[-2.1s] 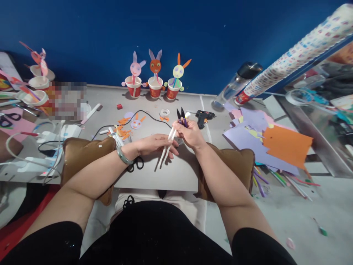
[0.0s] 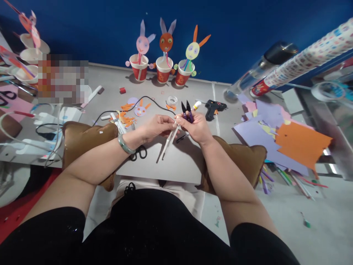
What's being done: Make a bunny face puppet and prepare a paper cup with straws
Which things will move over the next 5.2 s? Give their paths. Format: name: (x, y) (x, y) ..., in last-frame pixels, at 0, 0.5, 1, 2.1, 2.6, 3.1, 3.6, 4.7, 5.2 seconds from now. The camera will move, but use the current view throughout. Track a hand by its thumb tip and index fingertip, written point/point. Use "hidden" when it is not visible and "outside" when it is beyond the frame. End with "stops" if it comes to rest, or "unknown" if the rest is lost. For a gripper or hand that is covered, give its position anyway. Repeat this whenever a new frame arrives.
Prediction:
pair of white straws: (170, 138) (170, 138) (170, 138) (169, 143) (167, 142) (156, 122) (157, 127) (166, 153) (162, 153)
purple thread snips: (188, 113) (187, 113) (185, 112) (177, 112) (174, 112) (159, 128) (151, 130) stops
left hand: (181, 125)/(177, 127) (180, 128)/(179, 130) (180, 127)/(179, 129) (182, 129)/(181, 133) (180, 128)/(180, 134) (161, 108)/(163, 110) (168, 116)/(169, 119) (178, 162)/(174, 163) (177, 162)/(171, 164)
right hand: (174, 119)/(176, 119) (172, 122)/(175, 118) (172, 121)/(174, 115) (173, 120)/(177, 123) (173, 118)/(177, 124) (167, 127)/(169, 124) (173, 107)/(176, 106) (156, 97)/(155, 97) (174, 115)/(175, 116)

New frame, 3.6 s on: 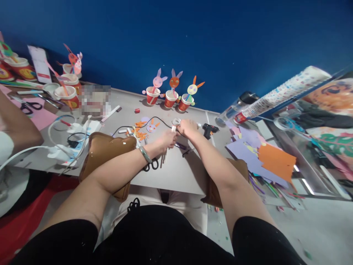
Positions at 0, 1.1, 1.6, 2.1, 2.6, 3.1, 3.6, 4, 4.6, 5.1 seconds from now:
pair of white straws: (168, 142) (181, 162) (178, 162) (174, 156) (176, 152) (176, 154) stops
left hand: (177, 133)/(179, 135) (193, 169)/(189, 171) (192, 169)/(186, 172) (192, 155)/(187, 156) (190, 147)/(187, 150) (192, 149)/(189, 153) (192, 152)/(188, 155) stops
right hand: (178, 127)/(180, 127) (164, 118)/(163, 118) (182, 133)/(183, 134) (236, 207)/(235, 205) (177, 130)/(176, 129) (179, 128)/(174, 126) (184, 135)/(177, 131) (188, 138)/(183, 134) (187, 136)/(182, 134) (184, 131)/(184, 133)

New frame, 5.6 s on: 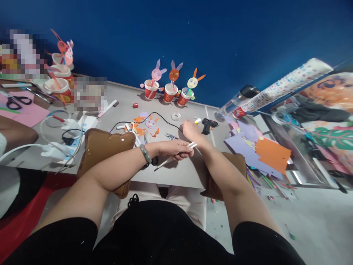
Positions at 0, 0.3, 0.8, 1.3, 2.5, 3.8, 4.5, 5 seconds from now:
pair of white straws: (178, 154) (180, 164) (179, 169) (176, 148) (169, 136) (177, 143) (176, 143) (173, 137)
roll of clear tape: (176, 116) (176, 116) (176, 116) (176, 116) (189, 125) (202, 125) (202, 125) (191, 137)
left hand: (194, 154)/(190, 156) (197, 171)/(188, 173) (194, 179)/(183, 179) (186, 140)/(188, 143) (177, 125)/(179, 128) (194, 146)/(187, 146) (193, 140)/(190, 144) (190, 133)/(187, 131)
right hand: (186, 126)/(185, 126) (174, 135)/(173, 136) (170, 137)/(173, 138) (192, 133)/(195, 135) (187, 133)/(186, 132) (199, 132)/(198, 129) (202, 129)/(199, 129) (197, 138)/(196, 135)

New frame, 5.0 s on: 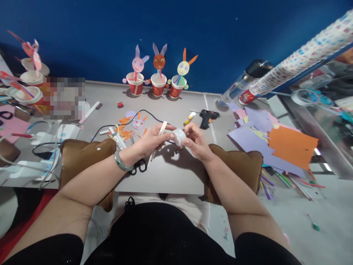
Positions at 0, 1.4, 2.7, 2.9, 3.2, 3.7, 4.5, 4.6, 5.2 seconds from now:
pair of white straws: (158, 139) (152, 131) (150, 126) (147, 125) (144, 126) (147, 127) (148, 130) (149, 130) (157, 127)
roll of clear tape: (179, 137) (163, 120) (159, 111) (156, 111) (155, 112) (159, 115) (168, 119) (169, 120) (177, 118)
left hand: (177, 133)/(175, 130) (163, 119)/(159, 121) (161, 109)/(156, 113) (158, 109)/(152, 113) (156, 111)/(151, 114) (160, 112)/(155, 115) (167, 121)/(163, 117) (170, 121)/(163, 117) (174, 107)/(160, 119)
right hand: (183, 140)/(185, 134) (207, 139)/(203, 139) (177, 130)/(177, 132) (184, 130)/(183, 132) (230, 156)/(232, 158) (324, 193)/(326, 199) (168, 127)/(170, 125) (172, 123)/(172, 124) (192, 109)/(174, 121)

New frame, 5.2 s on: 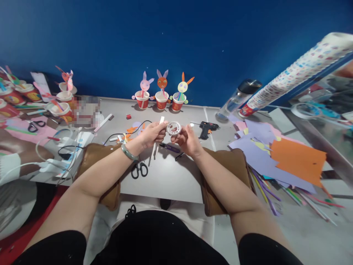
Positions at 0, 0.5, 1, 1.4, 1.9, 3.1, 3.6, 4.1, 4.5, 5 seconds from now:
pair of white straws: (158, 135) (154, 134) (153, 139) (156, 144) stops
roll of clear tape: (174, 128) (168, 124) (168, 128) (175, 132) (175, 132) (174, 134) stops
left hand: (172, 119)/(161, 129) (164, 117)/(154, 127) (163, 122)/(156, 131) (170, 126)/(162, 135) (172, 134)/(166, 135) (172, 134)/(168, 137) (172, 137)/(172, 137) stops
right hand: (187, 121)/(174, 131) (178, 126)/(172, 133) (167, 139)/(175, 129) (172, 134)/(171, 129) (174, 136)/(171, 125) (175, 136)/(173, 126) stops

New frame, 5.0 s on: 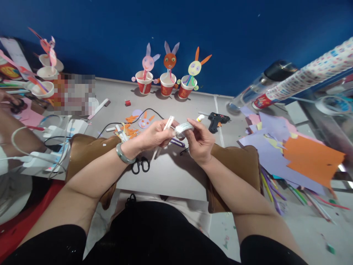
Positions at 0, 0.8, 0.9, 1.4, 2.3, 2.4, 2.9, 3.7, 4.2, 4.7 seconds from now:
pair of white straws: (162, 137) (162, 138) (162, 138) (162, 138) (162, 137) (162, 137) (157, 132) stops
left hand: (181, 134)/(179, 131) (181, 134)/(178, 134) (181, 134)/(177, 134) (182, 136)/(179, 135) (181, 133)/(177, 134) (181, 132)/(179, 133) (176, 127)/(175, 128) (172, 129)/(167, 133) stops

